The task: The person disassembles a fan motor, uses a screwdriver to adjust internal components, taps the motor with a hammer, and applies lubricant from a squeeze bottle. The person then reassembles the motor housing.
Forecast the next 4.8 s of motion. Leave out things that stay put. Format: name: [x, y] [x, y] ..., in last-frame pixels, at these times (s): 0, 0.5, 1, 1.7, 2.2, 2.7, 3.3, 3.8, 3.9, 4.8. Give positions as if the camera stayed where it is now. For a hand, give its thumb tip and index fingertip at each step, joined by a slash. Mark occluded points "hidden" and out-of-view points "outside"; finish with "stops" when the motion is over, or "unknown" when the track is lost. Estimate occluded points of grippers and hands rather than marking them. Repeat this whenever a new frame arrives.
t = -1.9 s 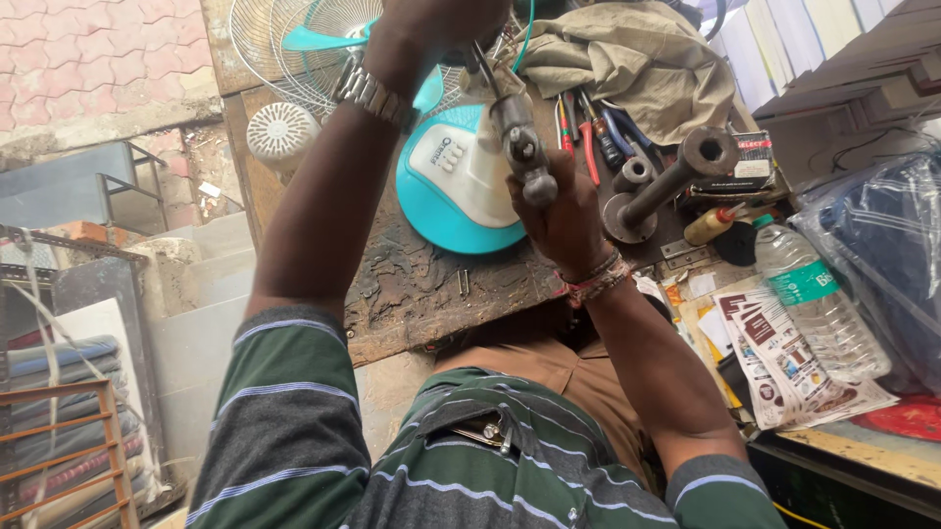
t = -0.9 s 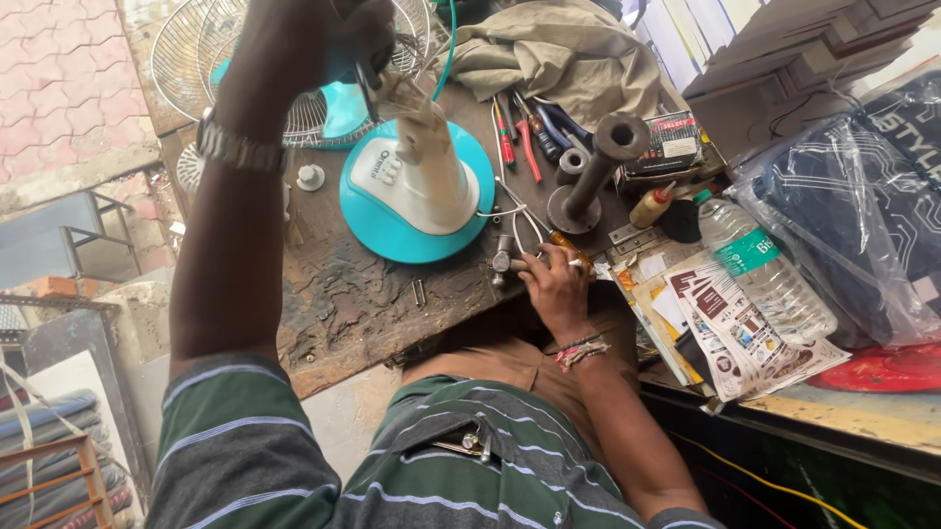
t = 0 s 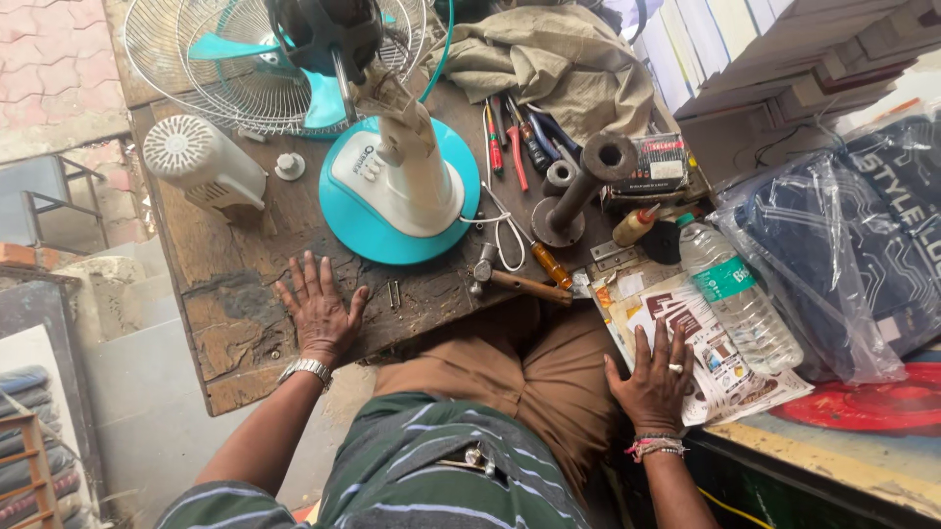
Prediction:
left hand: [366, 289]/[324, 255] [361, 284]/[324, 255] [362, 287]/[326, 258] [363, 285]/[329, 255] [356, 31]/outside outside/[390, 2] [267, 20]/[277, 43] [249, 14]/[259, 80] [258, 20]/[271, 63] [251, 26]/[273, 73]
right hand: [608, 358]/[641, 327] [602, 361]/[638, 330] [604, 358]/[642, 329] [606, 355]/[641, 328] [535, 264]/[563, 228] [388, 101]/outside [430, 89]/outside [427, 95]/outside stops

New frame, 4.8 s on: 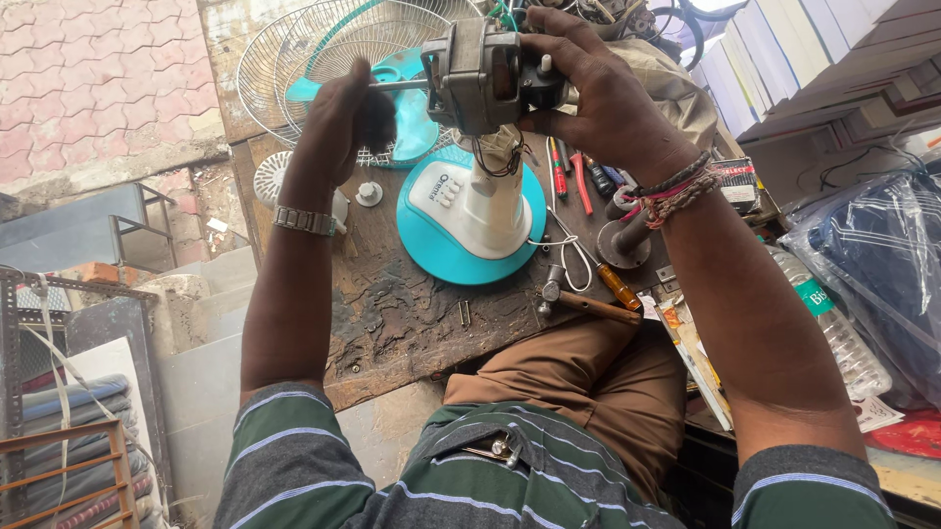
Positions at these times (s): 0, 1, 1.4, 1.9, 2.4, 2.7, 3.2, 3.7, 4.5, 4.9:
ball-peen hammer with wooden handle: [579, 301] [572, 302] [602, 229] [558, 60] [582, 86] [573, 285] [596, 291] stops
teal and white table fan with exposed motor: [496, 176] [495, 180] [496, 178] [497, 177] [494, 176] [488, 192] [488, 185] [521, 184] [536, 186] [530, 190]
left hand: [363, 70]/[376, 109] [460, 213]/[426, 27] [452, 202]/[423, 21] [452, 198]/[420, 15] [456, 194]/[417, 18] [513, 163]/[445, 20] [522, 141]/outside [564, 143]/[522, 22] [420, 117]/[424, 126] [404, 108]/[410, 152]
right hand: [520, 130]/[517, 40] [587, 318]/[586, 295] [595, 254]/[605, 223] [590, 71]/[595, 15] [598, 144]/[610, 100] [584, 309]/[568, 287] [491, 247]/[526, 184] [509, 222]/[529, 160] [591, 103]/[609, 32] [587, 108]/[609, 42]

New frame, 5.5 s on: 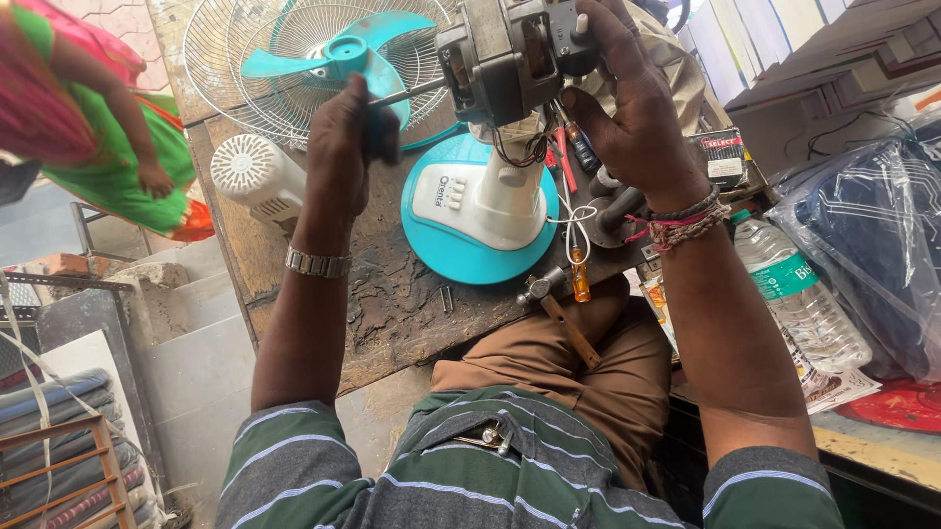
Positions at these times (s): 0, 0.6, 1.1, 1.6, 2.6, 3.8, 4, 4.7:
ball-peen hammer with wooden handle: [559, 316] [559, 316] [559, 316] [559, 316] [560, 94] [526, 319] [535, 310] [544, 327]
left hand: [358, 89]/[383, 129] [365, 88]/[382, 127] [371, 89]/[385, 125] [387, 101]/[389, 111] [376, 88]/[388, 109] [370, 81]/[382, 119] [371, 81]/[382, 117] [374, 86]/[381, 97]
right hand: [566, 97]/[586, 17] [569, 95]/[589, 16] [568, 96]/[588, 15] [560, 286]/[579, 259] [564, 167]/[592, 89] [534, 341]/[530, 307] [543, 340]/[540, 305] [565, 253]/[597, 203]

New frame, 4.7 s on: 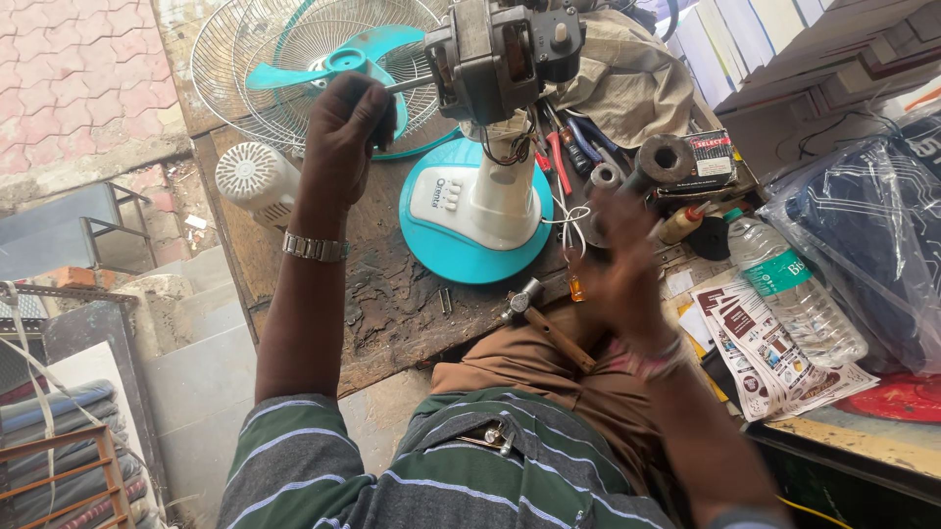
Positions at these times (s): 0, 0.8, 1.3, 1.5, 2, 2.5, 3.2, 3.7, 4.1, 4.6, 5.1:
long metal screw: [443, 301] [443, 301] [443, 301] [443, 301] [443, 301] [443, 301] hidden hidden hidden [547, 254] [545, 207]
left hand: [377, 92]/[384, 104] [370, 73]/[379, 109] [369, 63]/[364, 110] [372, 77]/[381, 99] [377, 112]/[358, 71] [430, 266]/[416, 266] [439, 308]/[430, 299] [445, 312]/[437, 305] [477, 319]/[474, 307] [533, 272]/[535, 253] [493, 190]/[490, 170]
right hand: [566, 253]/[596, 203] [524, 126]/[543, 34] [526, 122]/[545, 28] [526, 124]/[547, 24] [555, 262]/[606, 195] [540, 341]/[548, 307] [531, 367]/[530, 340] [526, 366]/[526, 341] [531, 343]/[531, 318] [556, 261]/[560, 244] [590, 199]/[607, 174]

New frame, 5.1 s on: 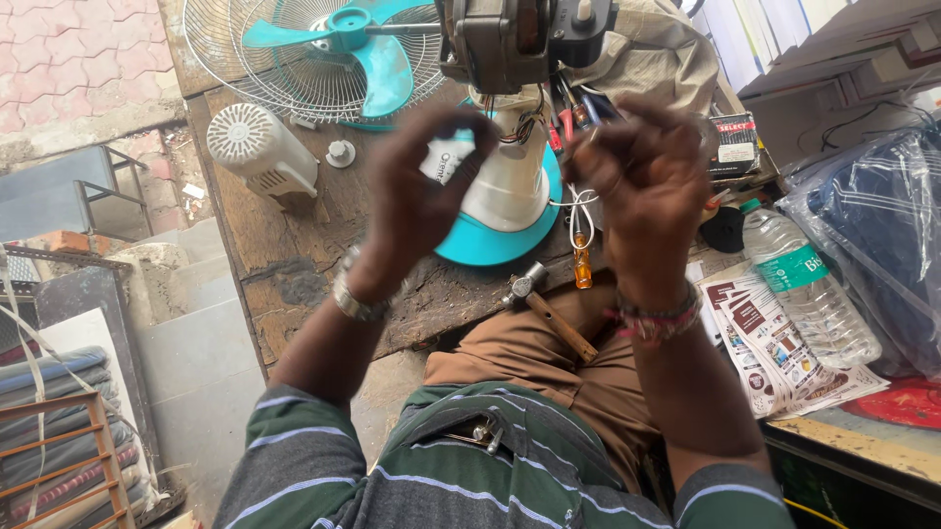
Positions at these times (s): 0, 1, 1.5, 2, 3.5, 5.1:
long metal screw: [542, 169] [539, 39] [539, 24] [537, 22] hidden hidden
left hand: [488, 147]/[484, 124] outside outside outside [519, 29]/[534, 15] [534, 14]/[519, 18]
right hand: [589, 157]/[608, 130] [542, 66]/[561, 54] [550, 32]/[570, 21] [546, 49]/[547, 32] [667, 127]/[680, 115] [520, 92]/[544, 93]

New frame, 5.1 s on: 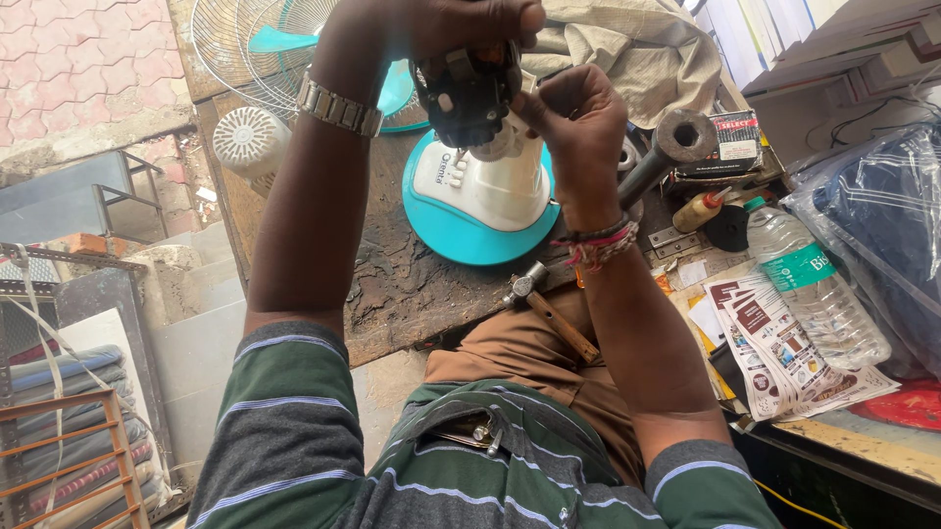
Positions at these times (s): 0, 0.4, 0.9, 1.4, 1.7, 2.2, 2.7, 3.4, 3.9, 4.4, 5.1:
teal and white table fan with exposed motor: [504, 159] [511, 158] [523, 154] [517, 156] [514, 157] [518, 155] [517, 154] [513, 159] stops
orange-handled screwdriver: [580, 247] [580, 247] [594, 249] [694, 233] [690, 230] [709, 213] [706, 212] [695, 251] [690, 195] [694, 178] [693, 150]
left hand: [532, 16]/[518, 20] [523, 19]/[521, 28] [518, 30]/[523, 35] unknown
right hand: [519, 94]/[544, 94] [555, 259]/[563, 251] [578, 274]/[588, 254] [687, 285]/[713, 278] [653, 271]/[679, 270] [653, 268]/[682, 269] [651, 270]/[683, 270] [615, 281]/[650, 279] [717, 220]/[745, 207] [719, 217]/[774, 193] [762, 184]/[811, 156]

